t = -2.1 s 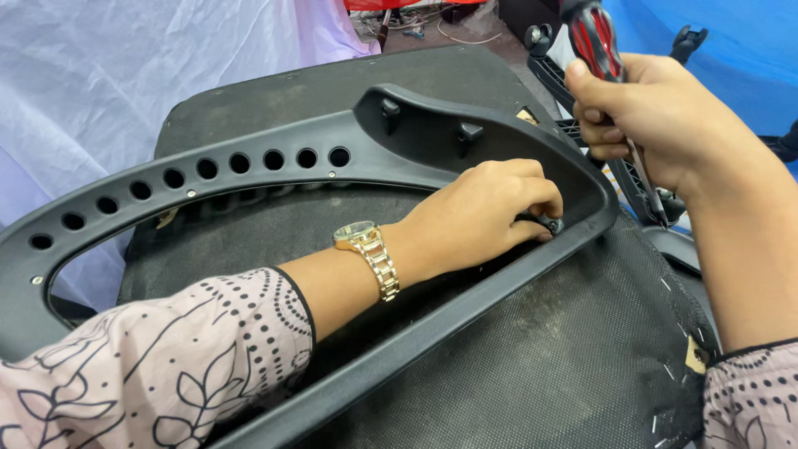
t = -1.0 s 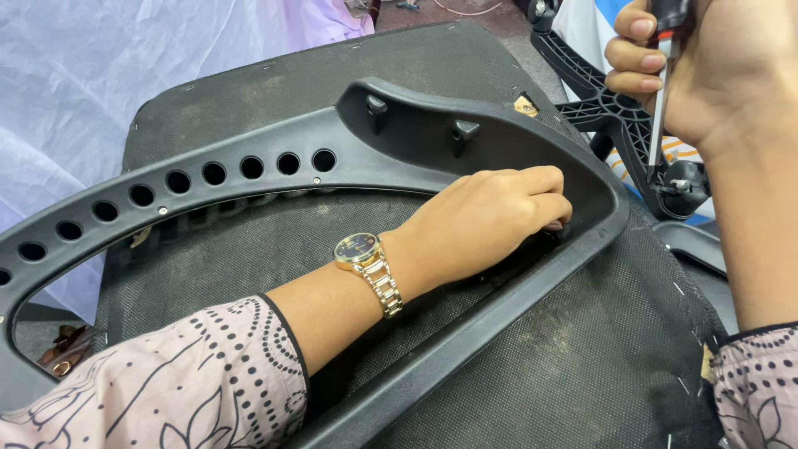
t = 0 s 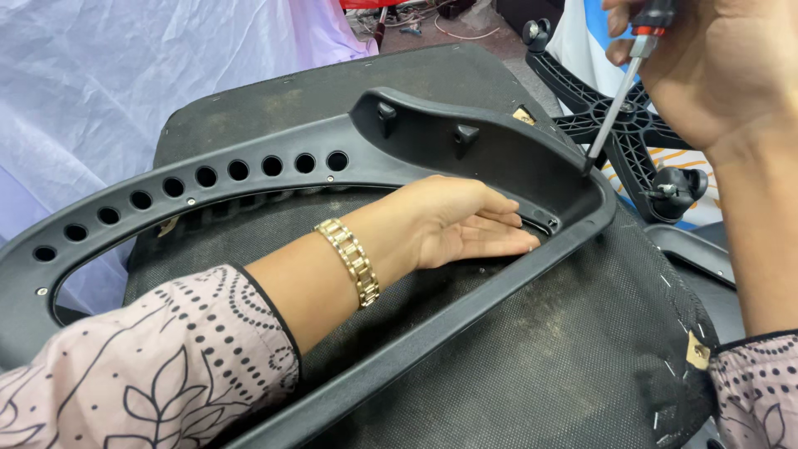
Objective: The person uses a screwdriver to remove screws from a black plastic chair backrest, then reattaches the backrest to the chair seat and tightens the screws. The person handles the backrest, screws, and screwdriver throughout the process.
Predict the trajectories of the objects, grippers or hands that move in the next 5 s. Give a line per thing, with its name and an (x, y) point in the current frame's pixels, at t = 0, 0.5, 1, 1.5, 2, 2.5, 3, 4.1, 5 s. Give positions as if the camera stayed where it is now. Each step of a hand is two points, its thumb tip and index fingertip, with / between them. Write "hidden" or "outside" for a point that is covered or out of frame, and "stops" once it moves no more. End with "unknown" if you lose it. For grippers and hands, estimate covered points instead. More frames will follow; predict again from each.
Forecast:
red and black screwdriver: (646, 35) (630, 77) (643, 79) (646, 76) (638, 84) (641, 92) (635, 76) (612, 58) (637, 57)
black plastic chair frame with holes: (367, 163) (370, 159) (356, 149) stops
small metal screw: hidden hidden hidden (557, 215) (553, 219) (554, 220) hidden hidden (544, 192)
left hand: (514, 199)/(519, 216) (516, 199)/(515, 211) (552, 225)/(554, 210) (550, 219)/(550, 208) (549, 219)/(548, 210) (548, 221)/(548, 210) (562, 210)/(551, 202) (564, 170)/(561, 163) (492, 129)/(488, 153)
right hand: outside/(650, 15) outside/(647, 5) outside/(675, 4) outside outside (673, 12)/outside (641, 14)/outside outside outside

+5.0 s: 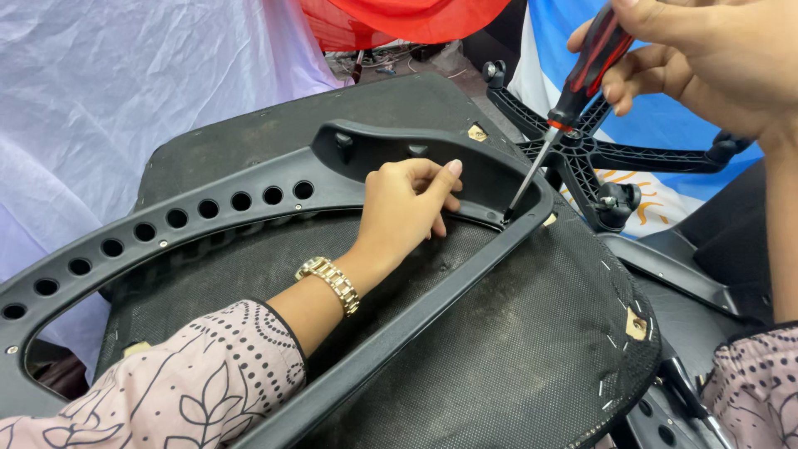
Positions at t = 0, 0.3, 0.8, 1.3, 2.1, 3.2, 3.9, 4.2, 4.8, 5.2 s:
red and black screwdriver: (570, 107) (562, 112) (555, 110) (546, 99) (541, 98) (555, 105) (540, 101) (540, 98) (540, 108) (545, 105)
left hand: (456, 168)/(455, 188) (476, 195)/(481, 185) (514, 206)/(517, 200) (514, 205)/(515, 201) (487, 186)/(502, 171) (488, 183)/(494, 181) (516, 198)/(513, 185) (512, 200)/(511, 191) (440, 107)/(460, 109) (446, 190)/(466, 147)
right hand: outside/(582, 40) (597, 11)/(570, 40) (592, 14)/outside (568, 30)/outside (554, 13)/outside (570, 27)/outside (543, 33)/(572, 0) (570, 34)/outside (547, 35)/outside (544, 41)/(588, 7)

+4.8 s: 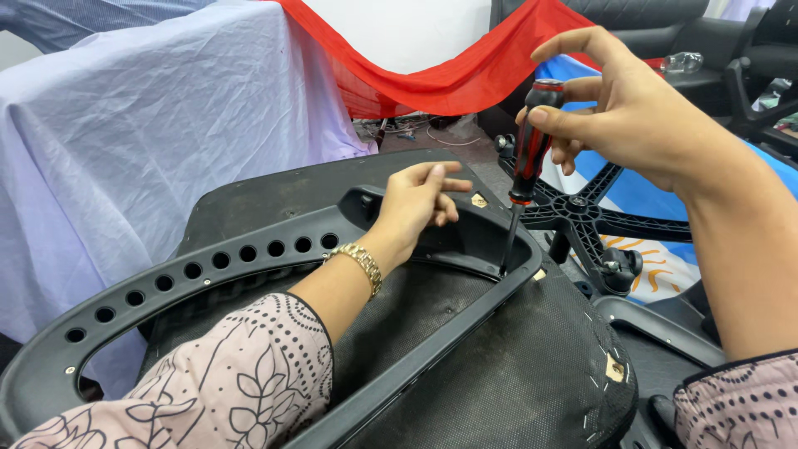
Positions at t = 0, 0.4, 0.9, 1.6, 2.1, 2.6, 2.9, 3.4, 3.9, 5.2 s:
red and black screwdriver: (527, 172) (533, 169) (535, 170) (519, 168) (531, 171) (541, 170) (538, 176) (544, 172) (532, 172) (542, 178)
left hand: (445, 164)/(463, 167) (449, 236)/(467, 200) (442, 224)/(457, 204) (524, 210)/(509, 196) (532, 222)/(520, 216) (533, 223)/(526, 216) (531, 224)/(522, 220) (527, 220)/(529, 221) (521, 221)/(524, 218) (526, 224)/(534, 227)
right hand: (531, 118)/(531, 80) (530, 120)/(565, 96) (550, 130)/(531, 94) (517, 138)/(539, 106) (552, 133)/(548, 98) (548, 130)/(533, 81) (545, 136)/(529, 110) (539, 133)/(521, 100) (530, 137)/(531, 109) (527, 142)/(537, 107)

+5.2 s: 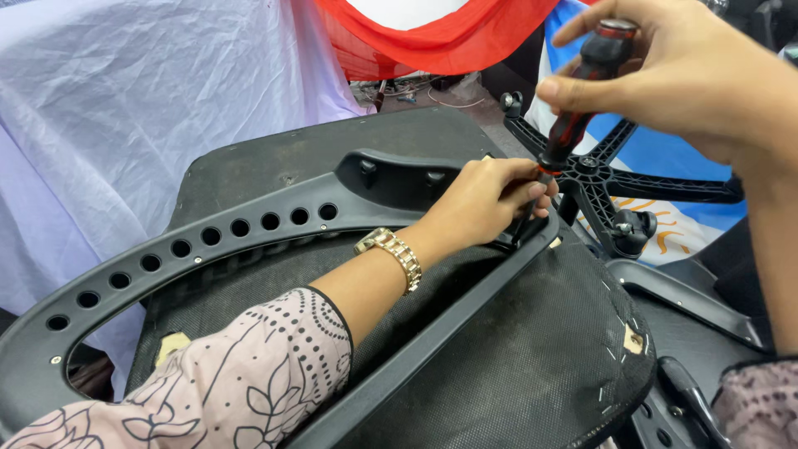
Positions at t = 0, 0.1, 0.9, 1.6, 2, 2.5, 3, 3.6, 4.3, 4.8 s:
red and black screwdriver: (564, 135) (559, 129) (540, 132) (537, 126) (532, 132) (539, 131) (534, 137) (533, 132) (537, 135) (542, 136)
left hand: (543, 187)/(551, 191) (539, 183)/(546, 189) (531, 197)/(535, 194) (516, 207)/(530, 203) (456, 194)/(469, 179) (531, 208)/(515, 201) (533, 209)/(517, 208) (536, 206)/(519, 202) (532, 207)/(516, 213) (540, 196)/(530, 193)
right hand: (549, 92)/(562, 49) (579, 76)/(548, 32) (539, 84)/(534, 47) (549, 90)/(530, 41) (520, 106)/(538, 40) (527, 94)/(527, 43) (540, 95)/(534, 47) (532, 89)/(535, 35) (539, 89)/(554, 42) (561, 99)/(521, 57)

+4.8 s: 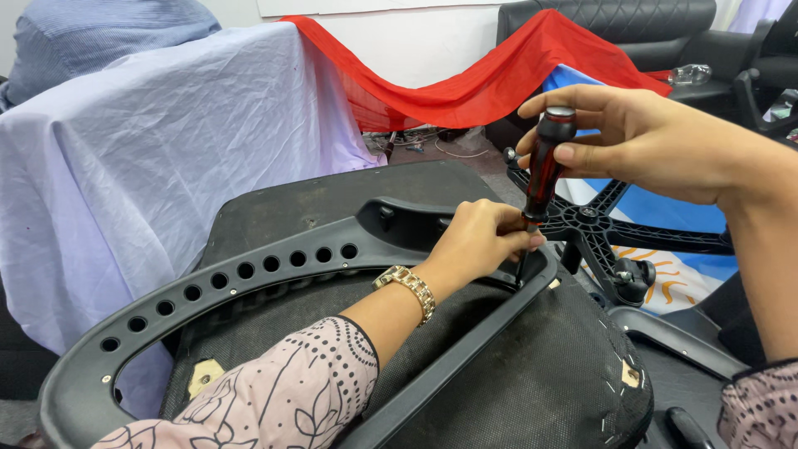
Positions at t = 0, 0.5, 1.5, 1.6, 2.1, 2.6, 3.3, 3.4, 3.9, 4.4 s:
red and black screwdriver: (541, 187) (540, 187) (544, 183) (540, 182) (538, 183) (553, 165) (587, 231) (592, 246) (606, 242) (596, 249)
black plastic chair frame with holes: (370, 249) (370, 249) (370, 249) (370, 249) (370, 249) (370, 249) (368, 253) (365, 255) (338, 277) (176, 208)
left hand: (540, 239)/(531, 235) (540, 238)/(535, 227) (539, 236)/(539, 228) (541, 232)/(541, 230) (540, 231)/(540, 227) (527, 239)/(527, 230) outside/(387, 416) outside/(384, 432) (333, 295)/(334, 281) (133, 110)/(159, 118)
right hand: (556, 158)/(522, 123) (547, 156)/(535, 120) (558, 153)/(527, 105) (544, 149)/(526, 121) (529, 149)/(547, 117) (557, 104)/(586, 79) (550, 240)/(575, 256) (551, 243)/(581, 275) (558, 254)/(607, 232) (565, 274)/(599, 247)

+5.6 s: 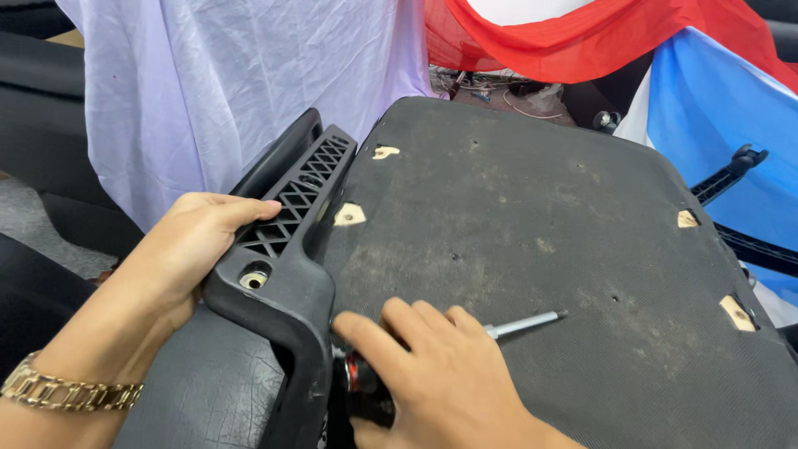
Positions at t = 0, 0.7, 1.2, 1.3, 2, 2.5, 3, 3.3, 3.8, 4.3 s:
red and black screwdriver: (480, 337) (467, 270) (480, 268) (487, 252) (482, 265) (430, 239) (456, 290) (428, 270) (453, 262) (512, 237)
black plastic chair frame with holes: (281, 268) (279, 179) (240, 229) (222, 194) (150, 167) (231, 270) (264, 281) (299, 286) (339, 257) (330, 245)
left hand: (267, 208)/(284, 231) (268, 112)/(279, 123) (239, 163)/(247, 173) (216, 125)/(210, 128) (35, 89)/(101, 61) (169, 132)/(241, 144) (298, 173)/(352, 184) (342, 159)/(387, 167) (378, 170)/(390, 199) (384, 174)/(380, 153)
right hand: (366, 403)/(345, 327) (437, 272)/(456, 262) (436, 260)/(448, 247) (433, 245)/(440, 211) (433, 267)/(470, 267) (395, 267)/(411, 255) (348, 269)/(358, 284) (325, 219)/(374, 237) (378, 198)/(404, 200) (437, 201)/(463, 211)

